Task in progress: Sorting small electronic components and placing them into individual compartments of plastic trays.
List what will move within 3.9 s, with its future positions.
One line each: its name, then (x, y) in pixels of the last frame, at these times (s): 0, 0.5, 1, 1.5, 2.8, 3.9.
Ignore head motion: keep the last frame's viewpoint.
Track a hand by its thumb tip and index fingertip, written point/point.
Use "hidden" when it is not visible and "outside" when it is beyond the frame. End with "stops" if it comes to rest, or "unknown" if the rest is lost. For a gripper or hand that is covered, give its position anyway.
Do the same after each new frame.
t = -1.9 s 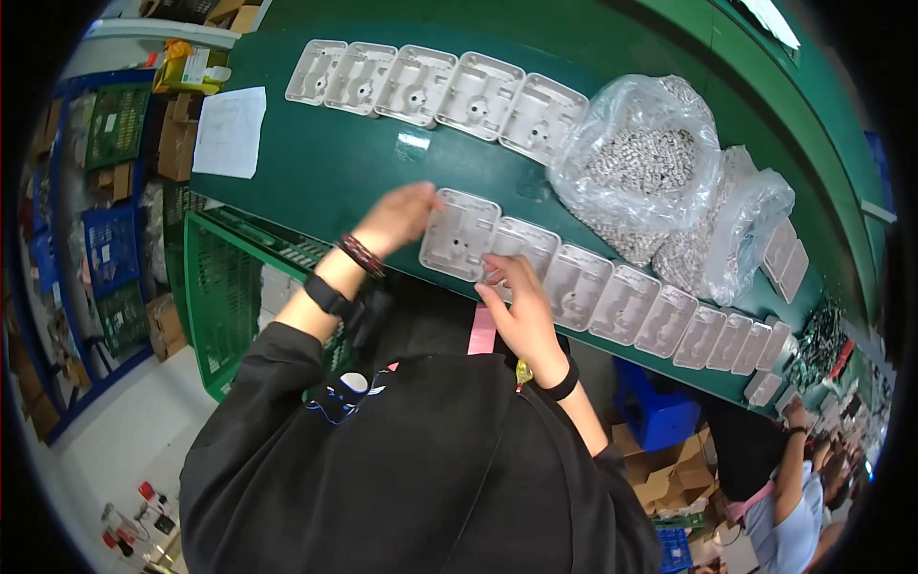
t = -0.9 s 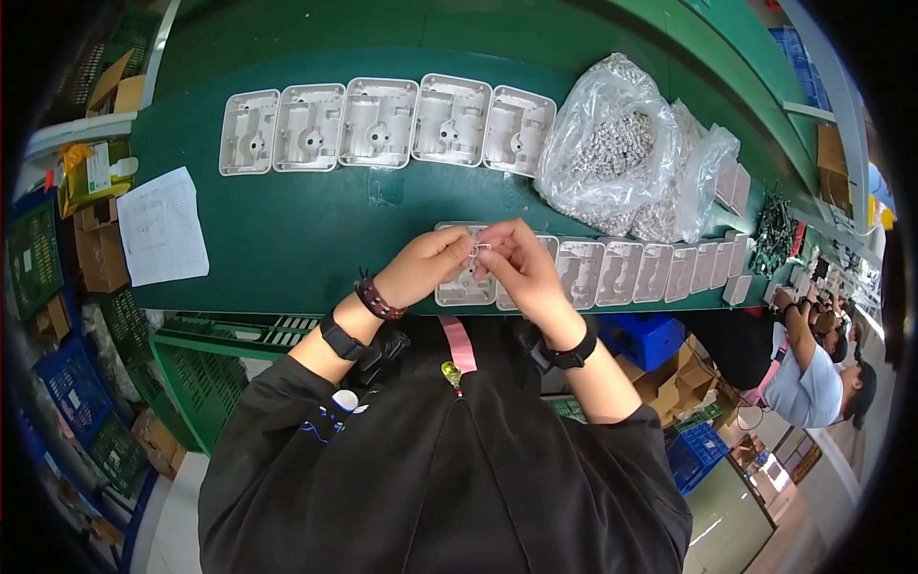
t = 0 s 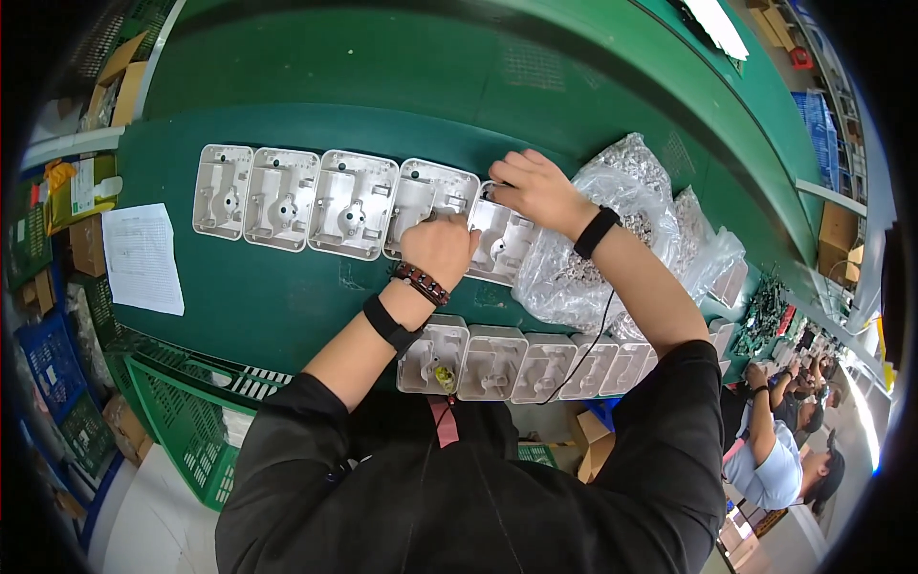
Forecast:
left hand: (477, 236)/(454, 234) (476, 232)/(453, 236) (411, 257)/(435, 249) (415, 249)/(430, 278) (314, 203)/(382, 231) (329, 197)/(315, 192)
right hand: (509, 201)/(510, 198) (521, 203)/(510, 199) (423, 290)/(425, 263) (432, 274)/(428, 268) (358, 267)/(352, 249) (364, 166)/(359, 162)

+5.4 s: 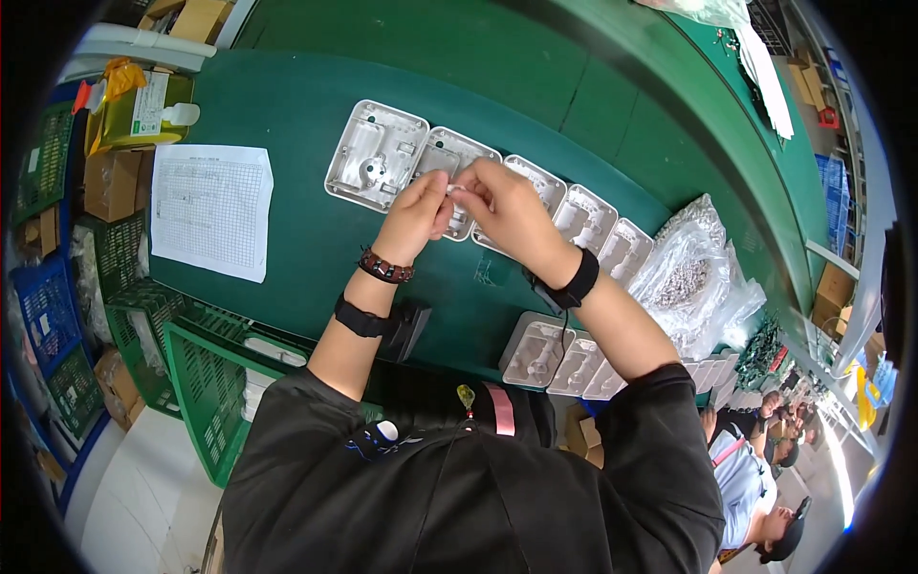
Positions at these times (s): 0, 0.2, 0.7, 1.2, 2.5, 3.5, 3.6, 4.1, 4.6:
white plastic tray: (681, 381) (681, 381) (681, 381) (681, 381) (681, 381) (681, 381) (681, 381) (666, 368) (688, 347)
white plastic tray: (698, 378) (698, 378) (698, 378) (698, 378) (698, 378) (698, 378) (698, 378) (688, 371) (710, 349)
white plastic tray: (713, 375) (713, 375) (713, 375) (713, 375) (713, 375) (713, 375) (710, 372) (706, 372) (726, 347)
white plastic tray: (727, 373) (727, 373) (727, 373) (727, 373) (727, 373) (727, 373) (727, 366) (722, 362) (747, 346)
left hand: (437, 174)/(454, 197) (430, 162)/(411, 164) (413, 159)/(409, 159) (389, 147)/(423, 151) (302, 185)/(303, 168) (585, 353)/(591, 334) (561, 359)/(561, 345) (682, 389)/(670, 362) (698, 363)/(696, 337)
right hand: (458, 194)/(466, 189) (471, 148)/(476, 141) (464, 155)/(457, 145) (421, 182)/(413, 158) (420, 98)/(410, 104) (742, 335)/(745, 327) (716, 364)/(723, 365) (700, 359)/(718, 357) (719, 337)/(734, 331)

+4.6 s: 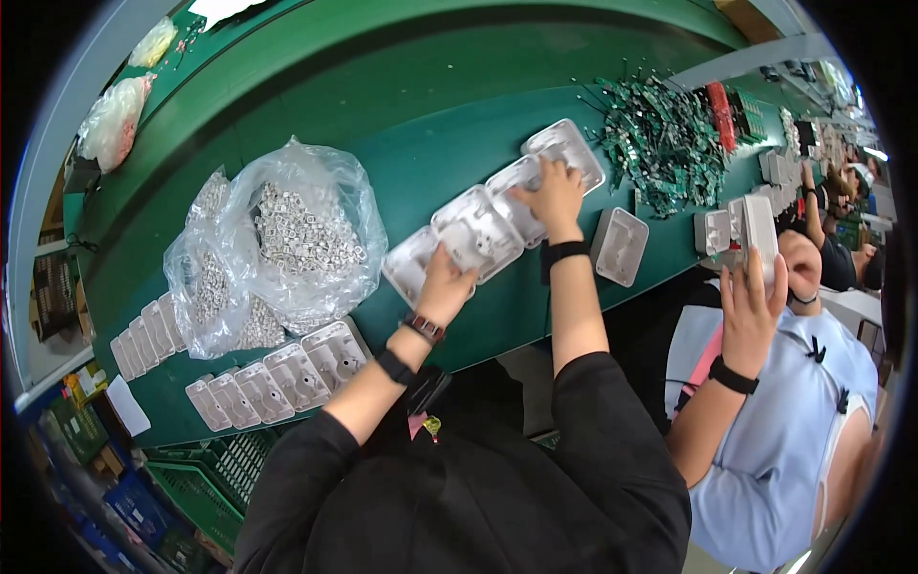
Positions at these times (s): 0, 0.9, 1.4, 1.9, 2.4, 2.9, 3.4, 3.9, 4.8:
white plastic tray: (122, 357) (122, 357) (122, 357) (122, 357) (122, 357) (122, 357) (122, 359) (120, 360) (250, 396)
white plastic tray: (133, 352) (133, 352) (133, 352) (133, 352) (133, 352) (133, 352) (133, 352) (143, 349) (308, 375)
white plastic tray: (145, 342) (145, 342) (145, 342) (145, 342) (145, 342) (145, 342) (145, 342) (165, 336) (354, 361)
white plastic tray: (159, 330) (159, 330) (159, 330) (159, 330) (159, 330) (159, 330) (159, 330) (184, 323) (402, 347)
white plastic tray: (174, 320) (174, 320) (174, 320) (174, 320) (174, 320) (174, 320) (174, 320) (205, 316) (456, 339)
white plastic tray: (208, 403) (217, 396) (244, 388) (360, 352) (409, 297) (428, 244) (401, 256) stops
white plastic tray: (234, 399) (234, 399) (279, 383) (408, 325) (466, 273) (477, 237) (462, 242) stops
white plastic tray: (264, 390) (264, 390) (321, 371) (458, 292) (522, 250) (533, 227) (517, 227) stops
white plastic tray: (297, 376) (297, 376) (361, 359) (507, 259) (568, 222) (579, 211) (570, 210) stops
white plastic tray: (339, 356) (339, 356) (405, 341) (542, 213) (605, 189) (621, 190) stops
white plastic tray: (420, 268) (410, 168) stops
white plastic tray: (478, 232) (472, 150) stops
white plastic tray: (522, 198) (529, 137) stops
white plastic tray: (564, 155) (577, 125) stops
left hand: (473, 270)/(444, 240) (202, 396)/(191, 401) (241, 381)/(233, 387) (350, 363)/(339, 360) (400, 328)/(386, 308) (398, 280)/(374, 261) (129, 358)/(126, 360) (128, 340)/(124, 345) (261, 380)/(248, 374)
right hand: (510, 195)/(540, 159) (375, 352)/(380, 324) (424, 329)/(453, 301) (535, 205)/(569, 187) (595, 178)/(626, 175) (619, 171)/(633, 182) (185, 362)/(177, 339) (182, 342)/(187, 314) (414, 352)/(442, 325)

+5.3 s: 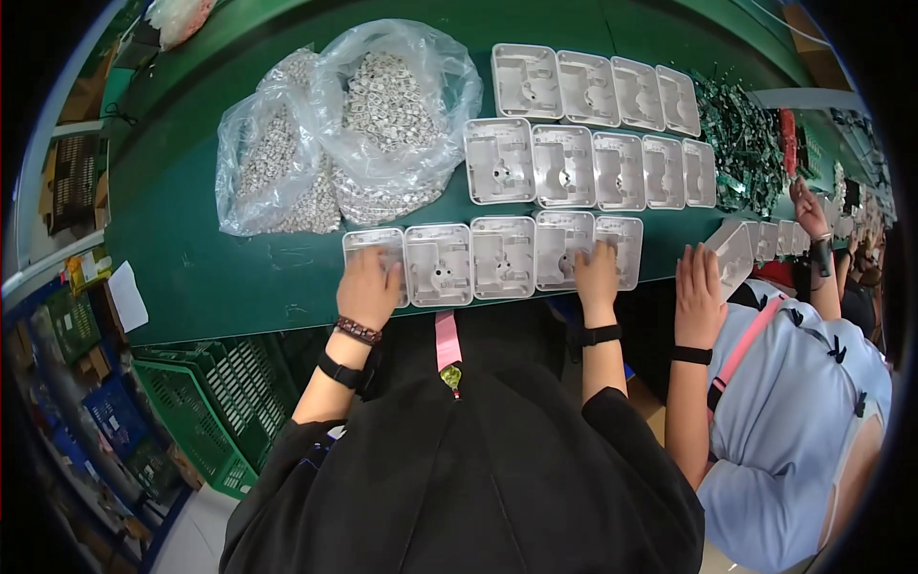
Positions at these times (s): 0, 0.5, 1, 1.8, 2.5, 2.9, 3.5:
white plastic tray: (374, 267) (385, 261) (385, 261) (385, 261) (377, 275) (639, 190) hidden
white plastic tray: (438, 264) (431, 254) (442, 233) (536, 87) (534, 73) stops
white plastic tray: (502, 257) (497, 254) (522, 231) (600, 87) (596, 74) stops
white plastic tray: (564, 250) (558, 247) (598, 228) (654, 93) (646, 84) stops
white plastic tray: (617, 253) (614, 250) (662, 235) (697, 106) (688, 99) stops
left hand: (393, 264)/(377, 255) (477, 251)/(456, 254) (496, 219)/(469, 222) (544, 79)/(518, 89) (313, 316)/(304, 310) (376, 303)/(366, 288) (305, 347)/(305, 343)
right hand: (578, 251)/(596, 243) (577, 247)/(591, 243) (626, 230)/(639, 223) (667, 108)/(680, 100) (430, 260)/(437, 238) (658, 186)/(671, 169) (653, 115)/(659, 105)

